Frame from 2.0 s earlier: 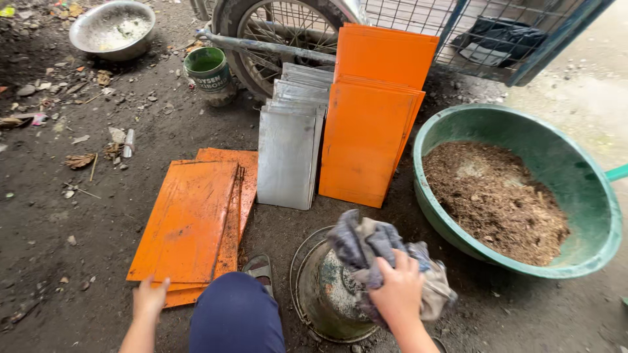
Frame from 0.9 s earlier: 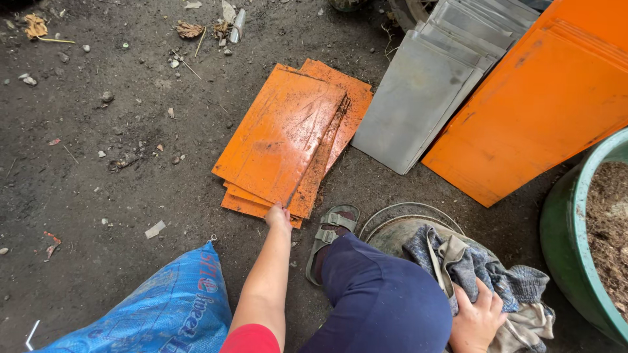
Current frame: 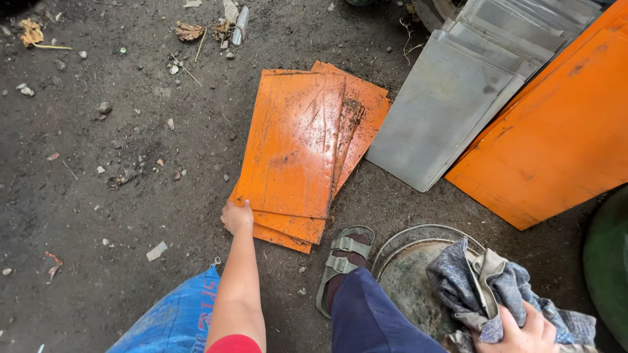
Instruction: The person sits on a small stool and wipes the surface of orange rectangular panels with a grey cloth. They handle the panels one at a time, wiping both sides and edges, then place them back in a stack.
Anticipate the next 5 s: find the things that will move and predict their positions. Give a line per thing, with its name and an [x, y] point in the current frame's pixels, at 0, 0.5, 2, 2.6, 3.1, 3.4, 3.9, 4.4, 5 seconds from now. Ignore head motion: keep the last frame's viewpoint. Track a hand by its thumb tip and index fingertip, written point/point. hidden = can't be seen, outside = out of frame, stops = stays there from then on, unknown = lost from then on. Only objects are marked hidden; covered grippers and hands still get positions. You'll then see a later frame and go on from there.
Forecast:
orange rectangular panel: [293, 143] [296, 141] [223, 107] [445, 167] [480, 294] [456, 283] [448, 283] [466, 293] [450, 300]
grey cloth: [502, 297] [501, 297] [481, 286] outside outside outside outside outside [516, 265]
left hand: [249, 197]/[228, 194] [270, 200]/[244, 198] [172, 51]/[171, 50] [343, 146]/[348, 143] [373, 254]/[375, 248] [370, 235]/[360, 225] [356, 236]/[349, 239] [368, 231]/[361, 232] [357, 239]/[352, 240]
right hand: [482, 324]/[497, 307] [469, 320]/[491, 302] [447, 287]/[463, 268] outside outside outside/[576, 342] [496, 341]/[522, 326] outside [484, 265]/[503, 247]

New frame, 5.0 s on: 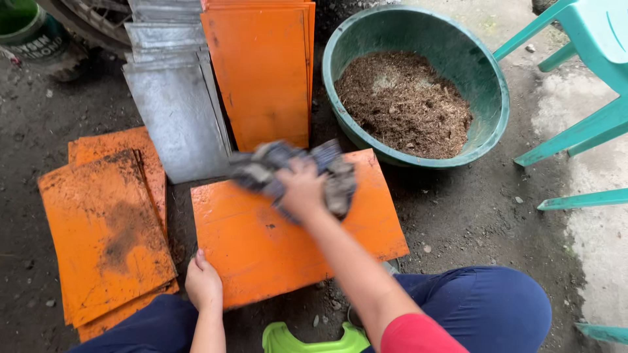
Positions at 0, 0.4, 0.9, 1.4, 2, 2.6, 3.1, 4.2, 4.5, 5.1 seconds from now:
orange rectangular panel: [296, 230] [300, 223] [295, 217] [283, 215] [303, 209] [317, 209] [306, 211] [291, 219] [299, 210] [302, 208]
grey cloth: [294, 176] [492, 154] [404, 180] [331, 240] [443, 170] [246, 222] [270, 142] [374, 177] [251, 244] [416, 166]
left hand: [200, 251]/[205, 255] [201, 238]/[206, 244] [209, 232]/[209, 242] [199, 243]/[209, 252] [195, 252]/[201, 257] [198, 267]/[222, 259] [217, 258]/[222, 260] [200, 241]/[204, 245] [177, 243]/[200, 245] [191, 243]/[215, 244]
right hand: [280, 192]/[280, 173] [496, 153]/[511, 150] [419, 200]/[432, 185] [328, 263]/[322, 251] [449, 196]/[450, 176] [232, 255]/[214, 245] [260, 148]/[251, 137] [355, 181]/[365, 171] [251, 262]/[240, 245] [413, 163]/[423, 154]

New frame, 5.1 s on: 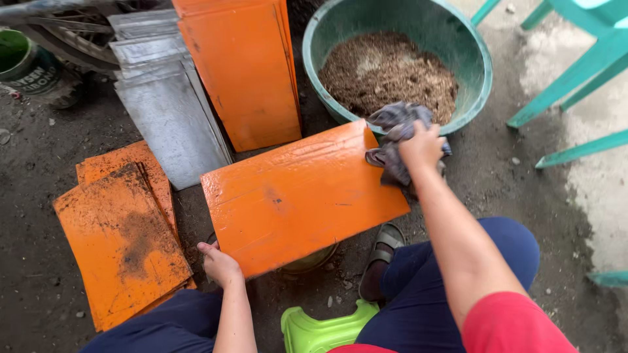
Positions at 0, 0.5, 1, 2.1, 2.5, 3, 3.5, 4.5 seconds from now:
orange rectangular panel: [302, 196] [305, 202] [301, 197] [310, 198] [309, 190] [303, 196] [305, 214] [292, 176]
grey cloth: [405, 140] [362, 131] [338, 175] [335, 148] [290, 238] [368, 179] [324, 142] [418, 93]
left hand: [200, 242]/[224, 241] [208, 235]/[227, 235] [214, 234]/[232, 236] [200, 248]/[218, 233] [193, 249]/[198, 232] [221, 230]/[219, 230] [217, 244]/[213, 241] [207, 214]/[213, 210]
right hand: [402, 137]/[411, 127] [383, 112]/[375, 105] [330, 164]/[350, 126] [316, 157]/[324, 144] [293, 267]/[284, 246] [345, 191]/[355, 175] [310, 157]/[316, 133] [426, 109]/[452, 73]

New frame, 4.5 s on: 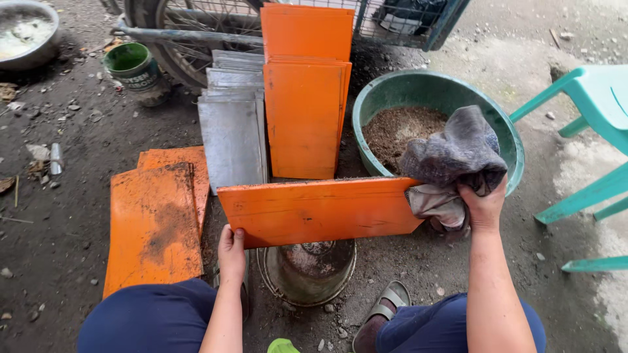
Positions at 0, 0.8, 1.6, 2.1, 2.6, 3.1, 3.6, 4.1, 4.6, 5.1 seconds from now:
orange rectangular panel: [322, 211] [338, 206] [332, 211] [316, 215] [318, 217] [336, 218] [328, 216] [323, 212] [331, 212] [365, 155]
grey cloth: [453, 167] [260, 153] [537, 198] [344, 139] [328, 170] [527, 212] [406, 250] [432, 213] [426, 240] [519, 136]
left hand: [240, 223]/[245, 222] [241, 198]/[240, 189] [239, 209]/[235, 203] [230, 208]/[227, 200] [211, 201]/[200, 193] [217, 198]/[207, 185] [205, 198]/[196, 183] [200, 201]/[190, 187] [197, 198]/[190, 184] [253, 208]/[255, 200]
right hand: [459, 182]/[488, 156] [262, 177]/[240, 145] [539, 201]/[545, 183] [329, 178]/[324, 146] [332, 195]/[331, 172] [552, 193]/[559, 181] [425, 220]/[421, 214] [442, 205]/[438, 196] [425, 221]/[428, 198] [487, 131]/[483, 96]

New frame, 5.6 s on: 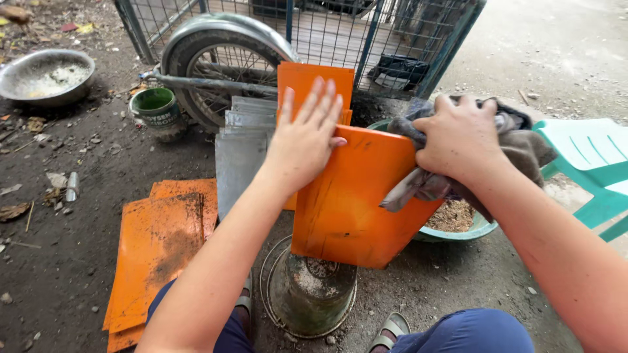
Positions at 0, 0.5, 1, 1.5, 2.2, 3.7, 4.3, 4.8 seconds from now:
orange rectangular panel: [361, 194] [364, 197] [360, 190] [368, 186] [343, 171] [304, 241] [328, 244] [345, 279]
grey cloth: [471, 152] [443, 150] [432, 173] [374, 274] [402, 250] [374, 300] [394, 295] [399, 307]
left hand: [339, 137]/[330, 103] [328, 136]/[321, 134] [392, 144]/[374, 138] [385, 140]/[367, 136] [308, 125]/[294, 119] [191, 233]/[206, 221] [194, 241]/[214, 225] [233, 270]/[251, 268]
right hand: [426, 153]/[416, 128] [456, 162]/[457, 146] [453, 177]/[456, 169] [375, 264]/[387, 261] [403, 249]/[402, 240] [384, 264]/[376, 261] [417, 247]/[397, 251] [410, 252]/[393, 258]

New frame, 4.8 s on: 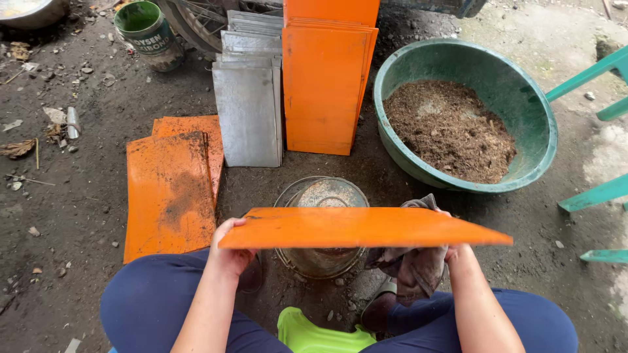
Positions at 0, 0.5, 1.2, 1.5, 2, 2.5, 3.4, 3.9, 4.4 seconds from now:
orange rectangular panel: [358, 227] [336, 224] [321, 232] [346, 225] [323, 237] [325, 228] [336, 227] [349, 229] [336, 239]
grey cloth: [414, 257] [465, 228] [379, 200] [305, 218] [409, 195] [409, 185] [487, 215] [302, 223] [434, 189]
left hand: [239, 216]/[258, 213] [260, 221]/[263, 205] [257, 225]/[258, 219] [252, 233]/[252, 240] [253, 239]/[250, 253] [252, 227]/[254, 243] [251, 226]/[252, 240] [252, 234]/[255, 244] [250, 239]/[252, 250]
right hand: [433, 201]/[413, 206] [484, 212]/[481, 209] [424, 193]/[424, 176] [273, 243]/[282, 209] [397, 214]/[407, 199] [409, 217]/[412, 198] [487, 200]/[501, 189] [281, 242]/[275, 230] [433, 184]/[440, 172]

